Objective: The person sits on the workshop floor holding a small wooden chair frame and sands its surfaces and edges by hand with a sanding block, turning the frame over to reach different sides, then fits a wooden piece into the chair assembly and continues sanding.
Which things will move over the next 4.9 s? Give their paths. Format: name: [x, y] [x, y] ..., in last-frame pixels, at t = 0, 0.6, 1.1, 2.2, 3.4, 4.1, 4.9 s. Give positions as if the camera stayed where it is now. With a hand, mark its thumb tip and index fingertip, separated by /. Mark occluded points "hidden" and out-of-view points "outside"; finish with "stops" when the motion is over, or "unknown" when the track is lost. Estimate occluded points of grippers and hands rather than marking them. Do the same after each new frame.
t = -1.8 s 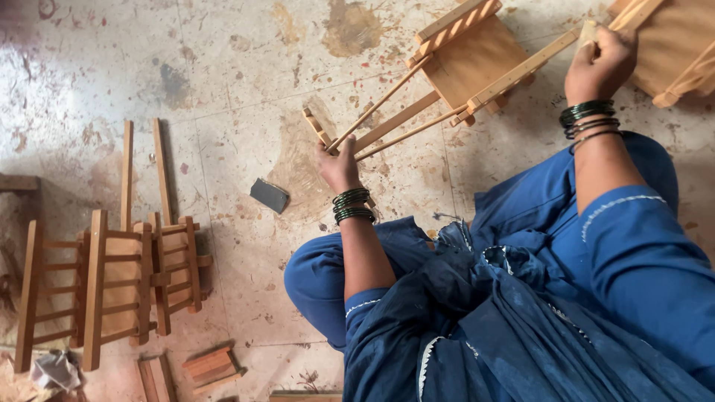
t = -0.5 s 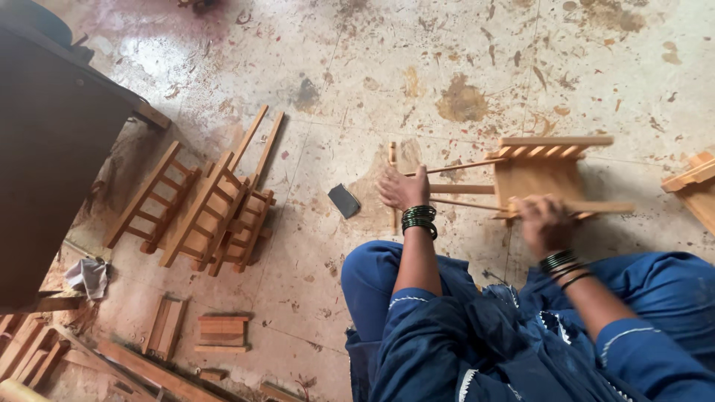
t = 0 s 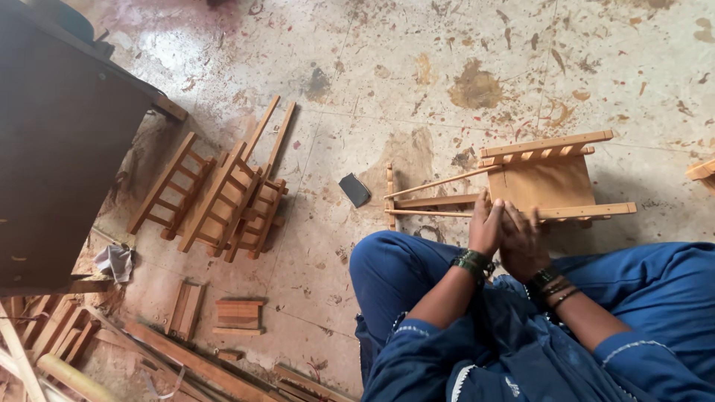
left hand: [502, 201]/[487, 186] [511, 222]/[502, 194] [514, 227]/[511, 201] [513, 229]/[508, 199] [516, 227]/[509, 205] [530, 222]/[512, 211] [528, 221]/[513, 211]
right hand: [505, 237]/[496, 210] [542, 223]/[525, 204] [613, 218]/[607, 196] [537, 246]/[524, 211] [553, 240]/[544, 206] [645, 203]/[644, 191] [637, 208]/[638, 199]

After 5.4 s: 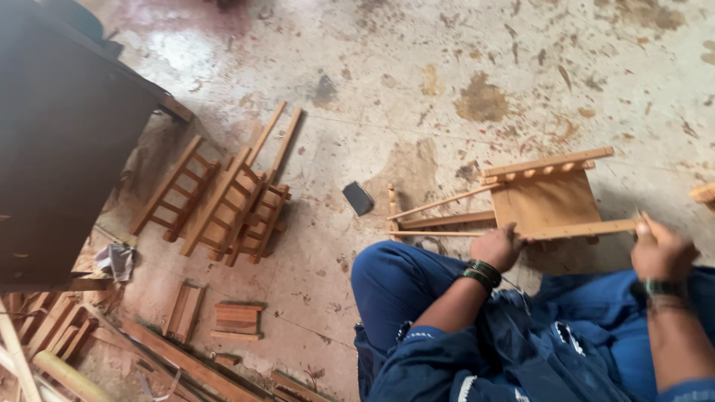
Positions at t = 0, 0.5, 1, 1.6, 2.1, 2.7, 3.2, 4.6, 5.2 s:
left hand: [533, 239]/[515, 228] [532, 236]/[512, 227] [529, 239]/[516, 228] [536, 245]/[517, 232] [533, 248]/[516, 237] [532, 249]/[513, 236] [493, 191]/[484, 178] [520, 218]/[504, 201] [518, 218]/[507, 203]
right hand: [642, 227]/[645, 220] [642, 229]/[642, 221] [649, 228]/[650, 222] [647, 230]/[649, 222] [642, 229]/[646, 233] [647, 235]/[647, 225] [577, 156]/[579, 154] [558, 251]/[551, 233] [549, 257]/[538, 236]

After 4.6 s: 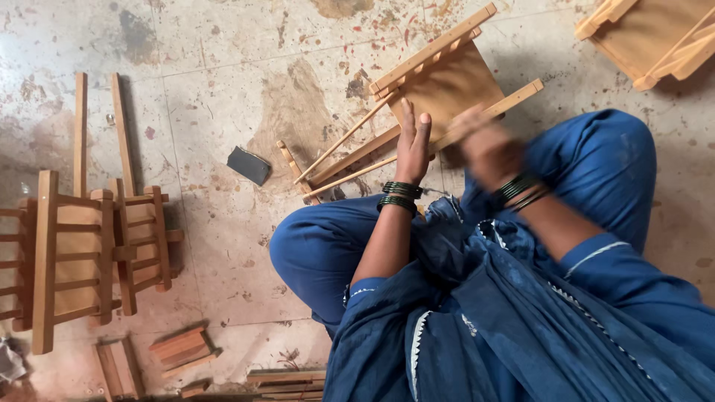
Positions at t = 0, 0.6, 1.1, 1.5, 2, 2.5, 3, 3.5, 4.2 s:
small wooden cart-like frame with slatted sides: [445, 96] [442, 93] [438, 99] [431, 98] [433, 86] [435, 90] [433, 84] [430, 101] [407, 102]
small tan piece of sandpaper: hidden hidden hidden hidden hidden [527, 94] [524, 90] [520, 100] [448, 76]
left hand: [425, 115]/[404, 99] [423, 117]/[408, 101] [394, 104]/[370, 88] [394, 111]/[360, 95] [400, 107]/[360, 92] [449, 144]/[417, 107] [414, 119]/[414, 102] [395, 99]/[378, 83] [338, 91]/[330, 76]
right hand: [470, 138]/[458, 122] [463, 148]/[447, 129] [495, 46]/[486, 40] [419, 89]/[414, 78] [427, 116]/[415, 107] [539, 82]/[543, 72] [525, 78]/[537, 64] [515, 101]/[521, 87] [464, 82]/[455, 72]

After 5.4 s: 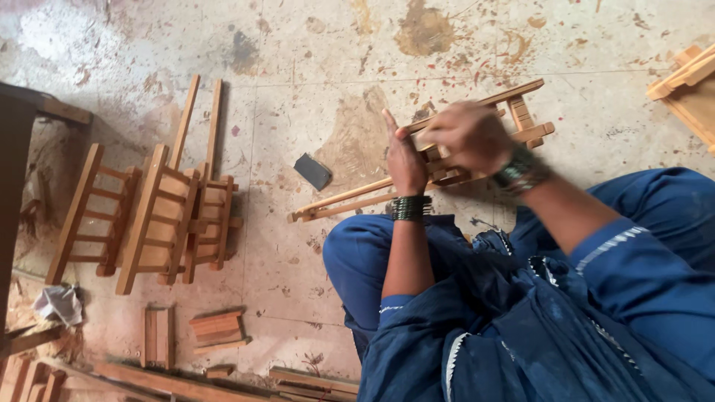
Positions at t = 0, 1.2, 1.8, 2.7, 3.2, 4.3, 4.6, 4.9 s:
small wooden cart-like frame with slatted sides: [475, 136] [471, 141] [479, 146] [491, 148] [495, 144] [502, 139] [505, 142] [506, 143]
small tan piece of sandpaper: hidden [507, 128] [506, 138] hidden hidden [567, 125] [581, 129] [595, 132]
left hand: [400, 129]/[381, 110] [408, 123]/[402, 104] [421, 124]/[402, 100] [437, 128]/[418, 103] [436, 130]/[419, 102] [462, 131]/[423, 109] [466, 137]/[430, 102] [465, 136]/[430, 102]
right hand: [442, 135]/[428, 138] [518, 127]/[508, 134] [524, 127]/[509, 137] [504, 150]/[502, 150] [540, 120]/[542, 125] [575, 128]/[563, 132] [577, 122]/[563, 129] [603, 136]/[591, 137]

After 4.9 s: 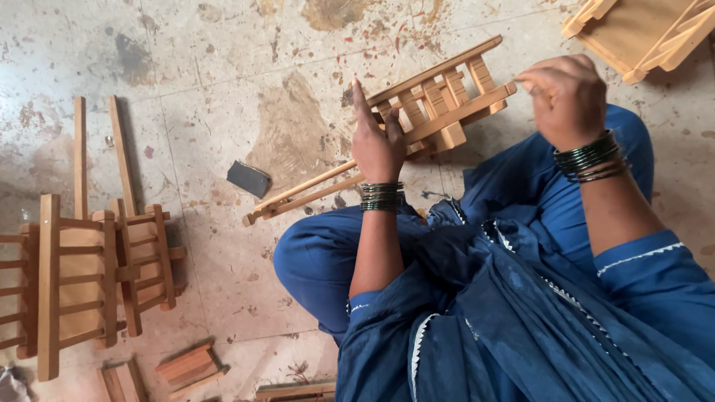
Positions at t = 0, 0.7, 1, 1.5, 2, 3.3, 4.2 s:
small wooden cart-like frame with slatted sides: [436, 108] [428, 98] [430, 93] [434, 105] [431, 105] [443, 91] [447, 90]
small tan piece of sandpaper: [518, 80] [471, 122] [484, 85] [508, 88] [486, 97] [395, 136] [396, 134]
left hand: [394, 108]/[349, 79] [423, 120]/[373, 80] [421, 124]/[376, 83] [424, 129]/[378, 78] [420, 130]/[373, 77] [385, 145]/[345, 98] [382, 133]/[384, 138]
right hand: [527, 83]/[515, 87] [481, 121]/[480, 121] [495, 100]/[482, 94] [512, 83]/[510, 83] [503, 90]/[488, 95] [402, 116]/[397, 125] [395, 122]/[387, 129]

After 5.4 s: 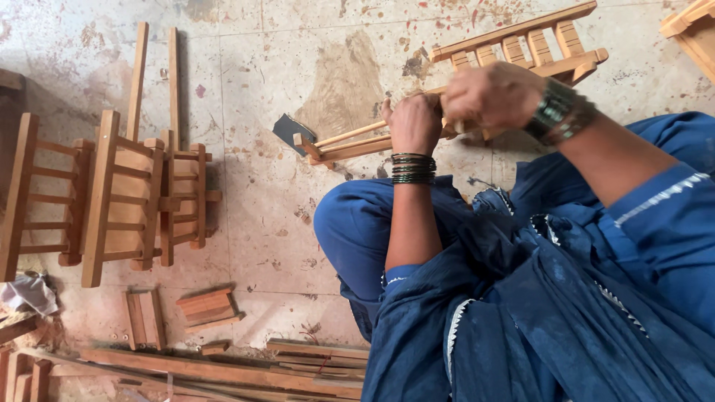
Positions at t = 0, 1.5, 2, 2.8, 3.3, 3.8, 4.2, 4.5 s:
small wooden cart-like frame with slatted sides: [508, 63] [520, 69] [529, 59] [526, 58] [523, 57] [520, 60] stops
small tan piece of sandpaper: [450, 125] [476, 111] [476, 80] [465, 72] [475, 91] [479, 97] [496, 127] [541, 117]
left hand: [434, 104]/[439, 110] [460, 101]/[459, 103] [462, 102]/[462, 103] [461, 102]/[464, 102] [462, 101]/[464, 102] [463, 102]/[465, 105] [462, 103]/[463, 101] [476, 93]/[463, 92]
right hand: [454, 115]/[457, 118] [482, 110]/[489, 112] [480, 83]/[480, 52] [478, 82]/[479, 86] [478, 85]/[483, 90] [482, 90]/[484, 88] [502, 115]/[498, 115] [544, 116]/[546, 103]

